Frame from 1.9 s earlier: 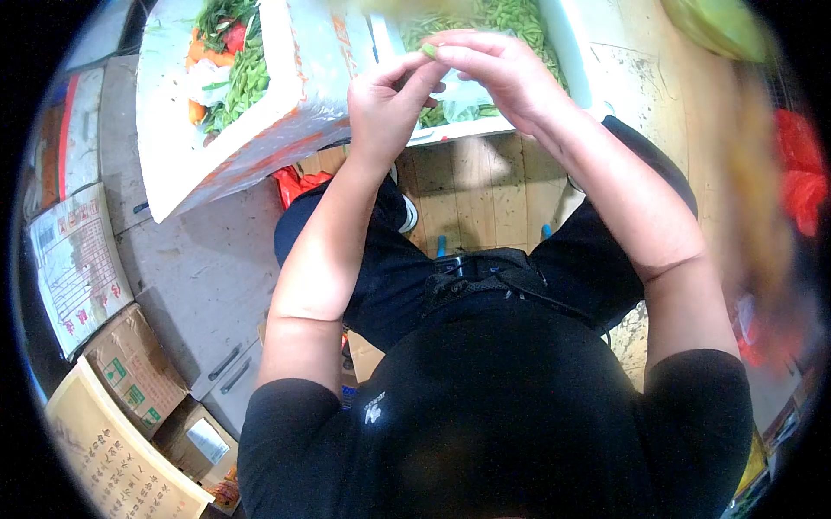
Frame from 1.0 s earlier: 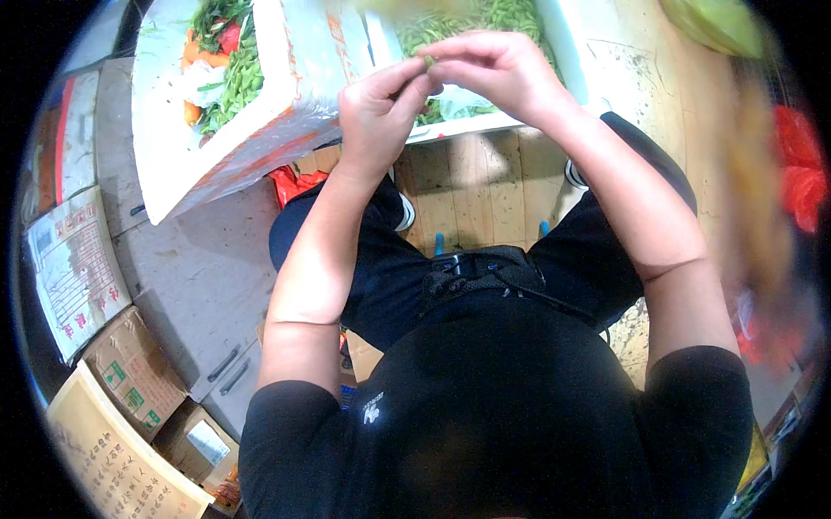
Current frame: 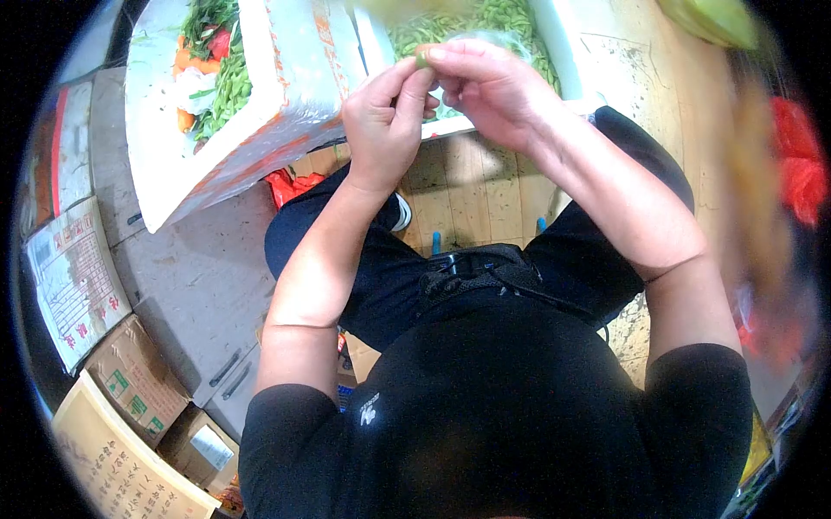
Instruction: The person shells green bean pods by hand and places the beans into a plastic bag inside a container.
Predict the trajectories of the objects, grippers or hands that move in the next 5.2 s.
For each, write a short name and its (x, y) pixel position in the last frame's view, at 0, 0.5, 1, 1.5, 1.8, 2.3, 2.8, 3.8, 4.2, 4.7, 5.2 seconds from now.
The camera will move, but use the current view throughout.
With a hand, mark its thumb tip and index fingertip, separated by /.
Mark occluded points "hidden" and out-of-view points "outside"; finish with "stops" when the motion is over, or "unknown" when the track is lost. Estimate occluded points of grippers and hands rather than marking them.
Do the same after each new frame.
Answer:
green bean pod: hidden hidden hidden hidden hidden hidden hidden hidden hidden (427, 90) (421, 71)
clear plastic bag: (445, 108) (445, 108) (445, 108) (445, 108) (445, 108) (445, 108) (445, 108) (460, 106) (453, 135) (452, 148) (452, 148)
left hand: (428, 72)/(432, 60) (424, 71)/(431, 59) (416, 69)/(430, 64) (412, 75)/(427, 79) (410, 95)/(415, 90) (248, 50)/(235, 26) (537, 48)/(551, 37) (414, 121)/(423, 118) (406, 160)/(415, 154) (453, 90)/(423, 40) (448, 86)/(429, 39)
right hand: (434, 56)/(423, 63) (434, 56)/(412, 55) (436, 53)/(416, 53) (433, 76)/(418, 61) (435, 56)/(426, 50) outside outside (440, 97)/(438, 99) (498, 120)/(511, 122) (444, 88)/(430, 70) (436, 72)/(427, 61)

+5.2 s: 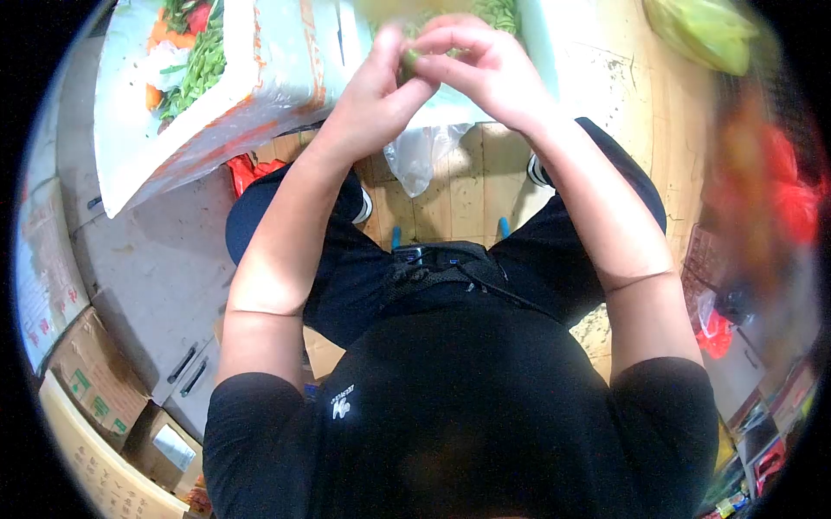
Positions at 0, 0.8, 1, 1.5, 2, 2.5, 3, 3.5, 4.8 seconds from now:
green bean pod: (408, 62) (433, 59) (431, 63) (427, 60) (428, 44) (426, 58) (427, 57) (428, 47) (434, 90)
left hand: (433, 81)/(420, 30) (434, 77)/(440, 69) (431, 80)/(440, 72) (426, 77)/(435, 67) (426, 64)/(431, 47) (426, 82)/(431, 67) (431, 81)/(438, 63) (427, 67)/(430, 50) (424, 93)/(435, 85)
right hand: (424, 65)/(416, 52) (442, 62)/(422, 52) (441, 58)/(417, 52) (446, 46)/(415, 53) (437, 49)/(410, 31) (427, 69)/(410, 54) (437, 62)/(409, 56) (443, 47)/(419, 36) (440, 79)/(426, 61)

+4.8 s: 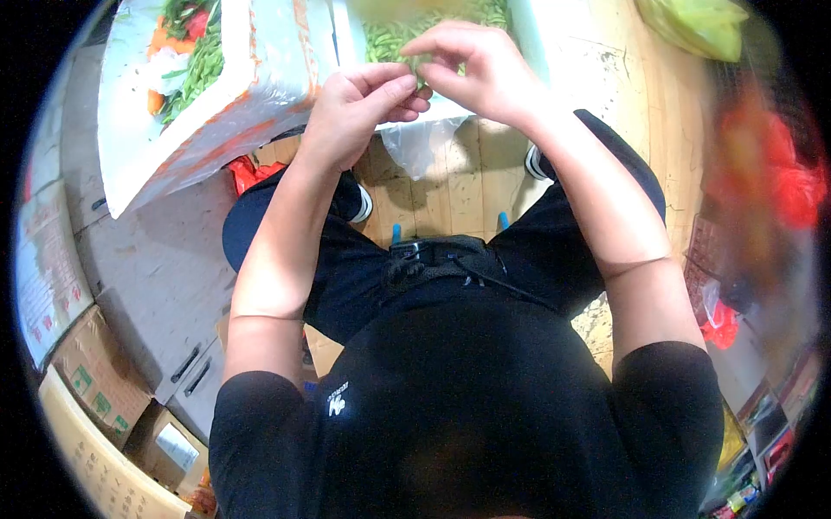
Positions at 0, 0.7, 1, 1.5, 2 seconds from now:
clear plastic bag: (422, 136) (419, 128) (411, 125) (420, 115) (421, 119)
left hand: (410, 81)/(421, 74) (179, 91)/(168, 74) (238, 116)/(236, 103) (260, 106)/(257, 87) (275, 113)/(275, 97)
right hand: (424, 66)/(410, 51) (464, 117)/(449, 116) (428, 103)/(419, 98) (421, 87)/(420, 83) (440, 109)/(437, 99)

